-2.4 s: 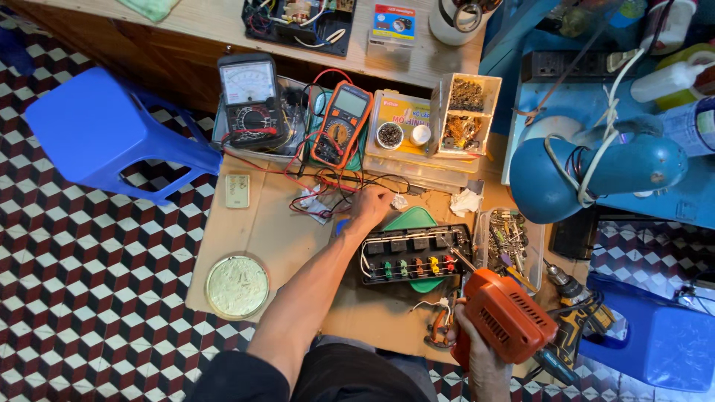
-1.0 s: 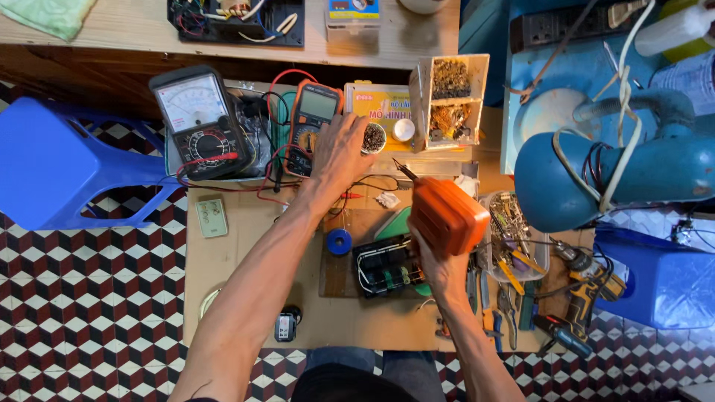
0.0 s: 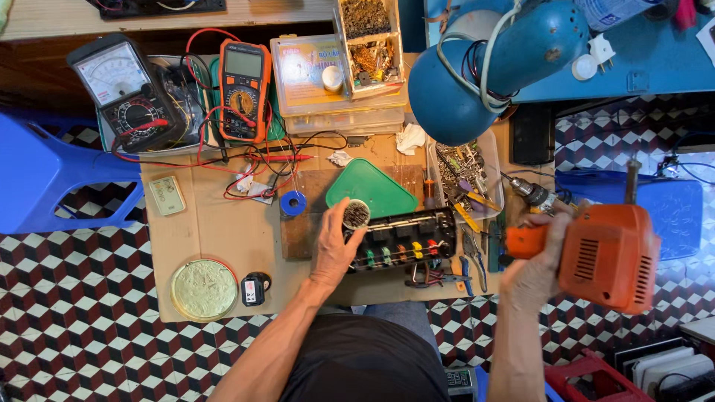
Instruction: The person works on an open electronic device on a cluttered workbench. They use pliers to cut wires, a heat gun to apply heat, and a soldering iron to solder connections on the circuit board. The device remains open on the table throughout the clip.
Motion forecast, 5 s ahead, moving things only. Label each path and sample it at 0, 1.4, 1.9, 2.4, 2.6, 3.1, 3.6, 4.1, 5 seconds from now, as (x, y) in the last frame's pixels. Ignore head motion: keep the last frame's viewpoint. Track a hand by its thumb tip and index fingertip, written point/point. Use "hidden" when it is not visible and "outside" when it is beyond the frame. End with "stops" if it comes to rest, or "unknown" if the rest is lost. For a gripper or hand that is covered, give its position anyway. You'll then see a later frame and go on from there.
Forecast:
orange soldering gun: (601, 255) (435, 220) (427, 234) (427, 232) (428, 232) (427, 234) (429, 234) (431, 238) (443, 253)
small round white cup of flux: (355, 214) (374, 184) stops
open black electronic device: (400, 240) (377, 183) (378, 184) (374, 188) stops
left hand: (363, 229)/(346, 199) (380, 201)/(365, 168) (379, 202)/(366, 168) (377, 202)/(367, 168) (377, 203)/(367, 169) (376, 203)/(367, 169) (288, 187)/(284, 184) (280, 160)/(278, 168) (296, 207)/(290, 204)
right hand: (557, 216)/(582, 203) (415, 236)/(421, 215) (416, 241)/(419, 230) (419, 245)/(411, 233) (421, 249)/(411, 235) (419, 246)/(411, 233) (424, 255)/(419, 242) (425, 257)/(423, 245) (435, 276)/(425, 264)

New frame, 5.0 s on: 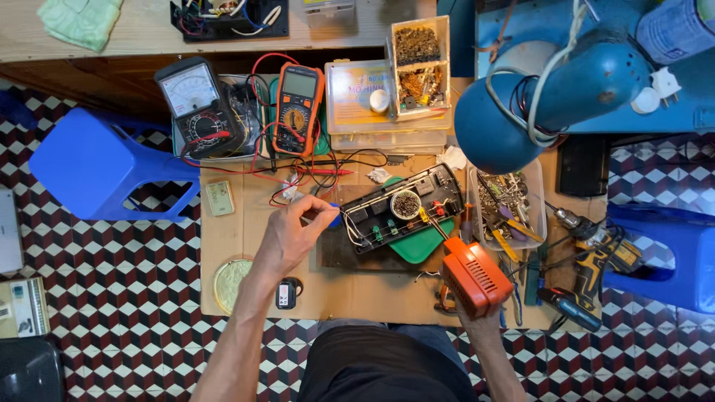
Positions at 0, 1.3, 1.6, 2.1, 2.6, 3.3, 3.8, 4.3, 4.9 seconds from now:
orange soldering gun: (476, 276) (498, 262) (498, 265) (495, 264) (486, 253) (477, 244) (474, 243) (476, 248) (532, 196)
left hand: (333, 214)/(328, 211) (360, 126)/(358, 115) (357, 127)/(354, 125) (411, 185)/(411, 175) (419, 180)/(420, 176) (418, 177)/(420, 175) (417, 172)/(416, 176) (412, 163)/(406, 161) (416, 218)/(410, 187)
right hand: (465, 299)/(455, 285) (462, 264)/(469, 257) (464, 278)/(464, 263) (458, 263)/(462, 266) (451, 258)/(458, 247) (453, 262)/(447, 242) (445, 260)/(444, 240) (451, 263)/(454, 239) (541, 214)/(564, 195)

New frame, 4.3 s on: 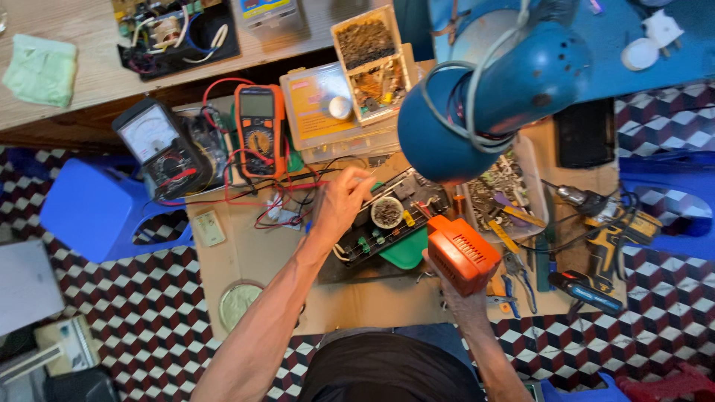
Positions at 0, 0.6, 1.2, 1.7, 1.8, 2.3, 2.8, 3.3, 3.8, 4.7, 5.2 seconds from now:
orange soldering gun: (461, 254) (516, 191) (505, 198) stops
small round white cup of flux: (387, 212) (381, 222) (370, 237) stops
green-handled utility knife: hidden (464, 251) (464, 251) (464, 251) (462, 255) (408, 228) (384, 218) (385, 212) stops
left hand: (371, 180)/(367, 177) (388, 237)/(376, 204) (371, 200)/(371, 192) (377, 203)/(374, 194) (377, 203)/(374, 195) (378, 200)/(375, 196) (382, 201)/(372, 189) stops
right hand: (439, 271)/(436, 248) (528, 209)/(550, 187) (498, 228)/(511, 215) (454, 257)/(468, 242) (460, 261)/(468, 249) (405, 225)/(410, 217) (382, 220)/(397, 193) (384, 219)/(398, 193) (385, 220)/(399, 194) (384, 219)/(398, 195) (384, 215)/(397, 189)

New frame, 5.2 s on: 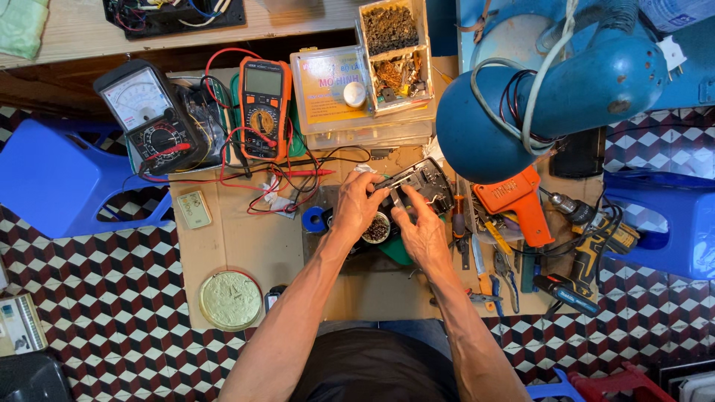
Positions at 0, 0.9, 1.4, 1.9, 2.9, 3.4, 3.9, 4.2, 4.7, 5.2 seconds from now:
green-handled utility knife: (400, 204) (397, 206) (398, 206) (399, 206) (399, 206) (414, 226) (401, 203) (411, 216) (408, 206) (414, 215)
right hand: (394, 207)/(407, 182) (393, 213)/(408, 185) (395, 213)/(408, 183) (397, 213)/(406, 185) (398, 214)/(410, 187) (413, 202)/(407, 205) (404, 212)/(402, 198) (412, 205)/(408, 194) (409, 206)/(407, 196) (415, 207)/(412, 198)

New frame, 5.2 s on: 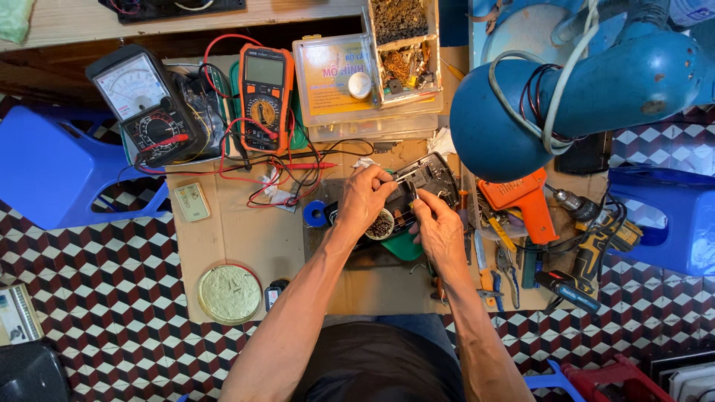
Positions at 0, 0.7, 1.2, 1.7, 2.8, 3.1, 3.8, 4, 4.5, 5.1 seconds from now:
green-handled utility knife: (418, 210) (404, 198) (403, 196) (405, 197) (401, 197) (400, 197) (400, 196) (412, 208) (414, 231) (404, 201)
right hand: (417, 201)/(414, 191) (401, 209)/(410, 185) (399, 207)/(411, 184) (399, 207)/(411, 182) (397, 207)/(408, 180) (397, 205)/(408, 180) (399, 205)/(403, 182) (409, 200)/(412, 181) (413, 198)/(403, 193) (406, 204)/(406, 193)

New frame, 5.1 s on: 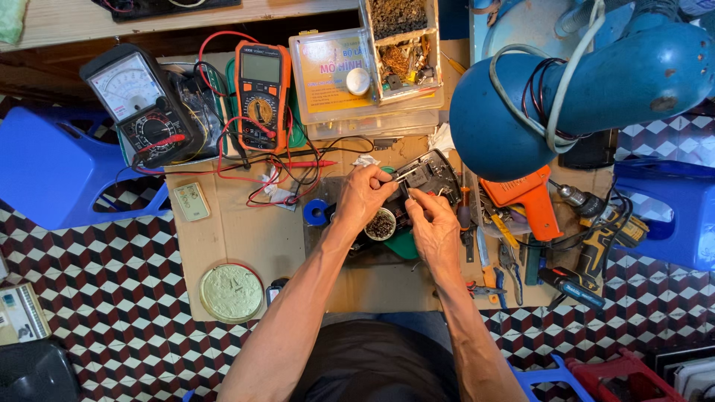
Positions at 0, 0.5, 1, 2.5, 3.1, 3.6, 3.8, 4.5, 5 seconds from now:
green-handled utility knife: (408, 200) (406, 197) (408, 195) (420, 207) (423, 227) (419, 227) (419, 227) (415, 228) (410, 227)
right hand: (410, 202)/(410, 192) (404, 205)/(409, 190) (407, 205)/(411, 192) (423, 200)/(415, 193) (427, 196)/(414, 187) (420, 194)/(412, 187) (419, 195)/(412, 187) (417, 197)/(411, 190) (412, 195)/(407, 190)

